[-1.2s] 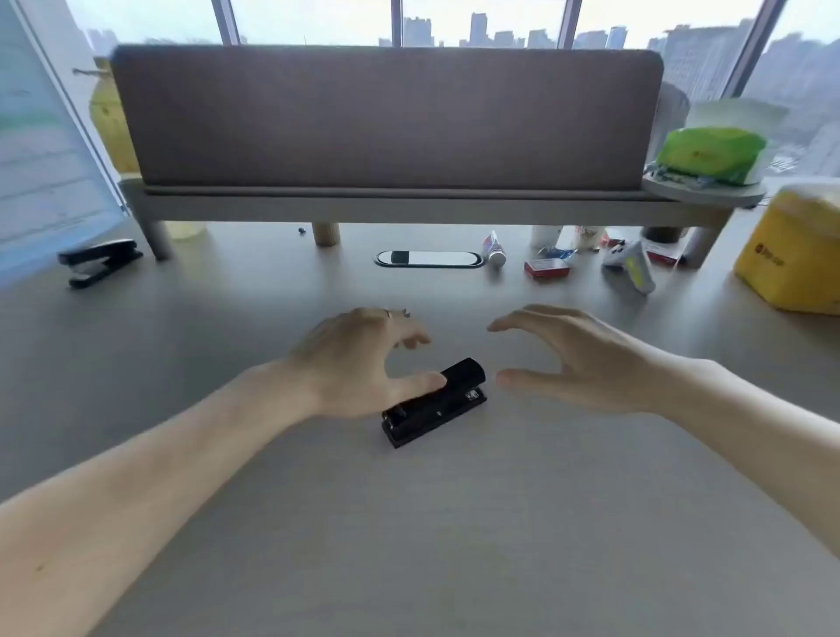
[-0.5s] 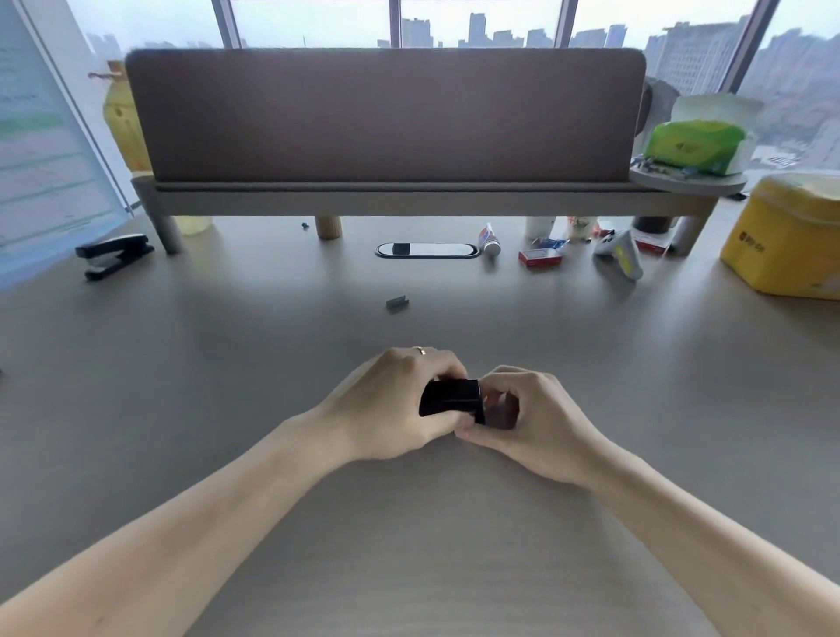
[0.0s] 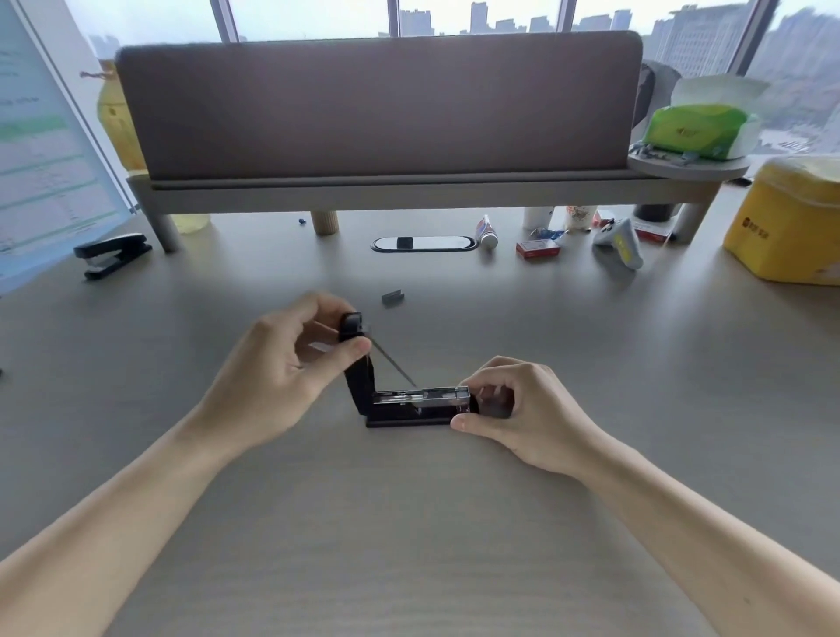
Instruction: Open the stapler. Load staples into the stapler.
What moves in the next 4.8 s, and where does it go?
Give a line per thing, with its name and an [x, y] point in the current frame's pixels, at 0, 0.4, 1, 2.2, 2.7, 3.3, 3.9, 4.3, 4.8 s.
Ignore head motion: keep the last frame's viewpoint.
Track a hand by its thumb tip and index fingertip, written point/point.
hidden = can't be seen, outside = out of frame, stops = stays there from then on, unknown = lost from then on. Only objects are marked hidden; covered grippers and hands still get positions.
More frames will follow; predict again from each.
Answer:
small gray strip of staples: [392, 298] [392, 298] [392, 298] [405, 287] [430, 345] [429, 350] [430, 369] [436, 387] [442, 390]
left hand: [367, 344]/[359, 333] [307, 411]/[314, 389] [340, 421]/[343, 392] [392, 288]/[397, 277] [422, 353]/[419, 339] [417, 326]/[412, 345] [428, 377]/[416, 373] [426, 391]/[427, 391] [429, 394]/[431, 393]
right hand: [453, 421]/[459, 405] [453, 421]/[458, 405] [455, 429]/[453, 396] [443, 337]/[444, 310] [446, 326]/[447, 343] [445, 349]/[448, 354] [439, 370]/[441, 371] [457, 409]/[462, 390] [462, 404]/[469, 398]

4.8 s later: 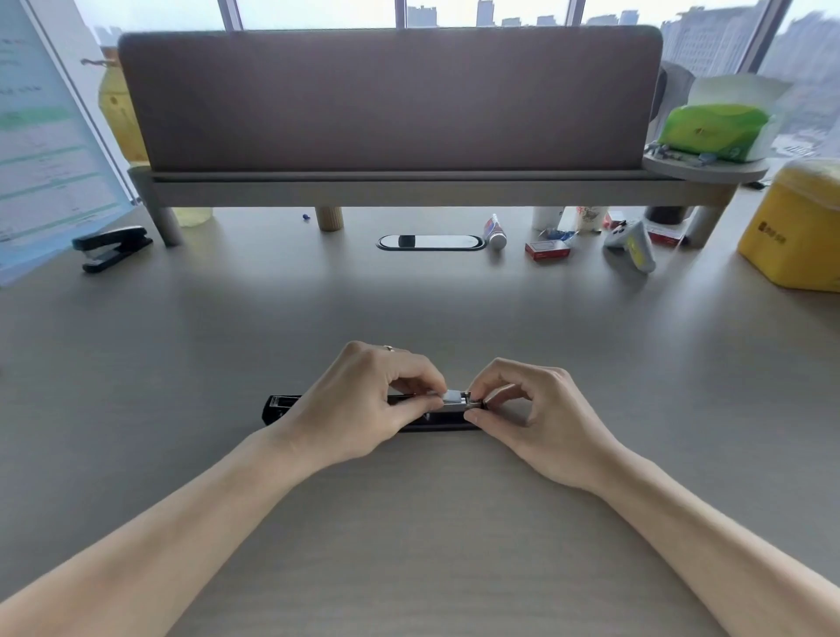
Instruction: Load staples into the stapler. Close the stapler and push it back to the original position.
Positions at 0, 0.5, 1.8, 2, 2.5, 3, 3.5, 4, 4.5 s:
black stapler: [433, 416] [435, 413] [437, 398] [442, 404] [464, 406] [458, 404] [431, 400] [369, 286] [383, 251]
left hand: [439, 400]/[440, 399] [423, 410]/[417, 406] [452, 414]/[451, 393] [470, 366]/[434, 395] [467, 343]/[436, 401] [483, 332]/[445, 375] [411, 418]/[393, 390] [360, 302]/[342, 289] [376, 264]/[361, 251]
right hand: [472, 411]/[479, 405] [470, 411]/[477, 405] [467, 417]/[469, 350] [468, 415]/[469, 339] [466, 431]/[471, 336] [459, 429]/[469, 342] [477, 466]/[484, 359] [448, 374]/[453, 316] [445, 352]/[447, 301]

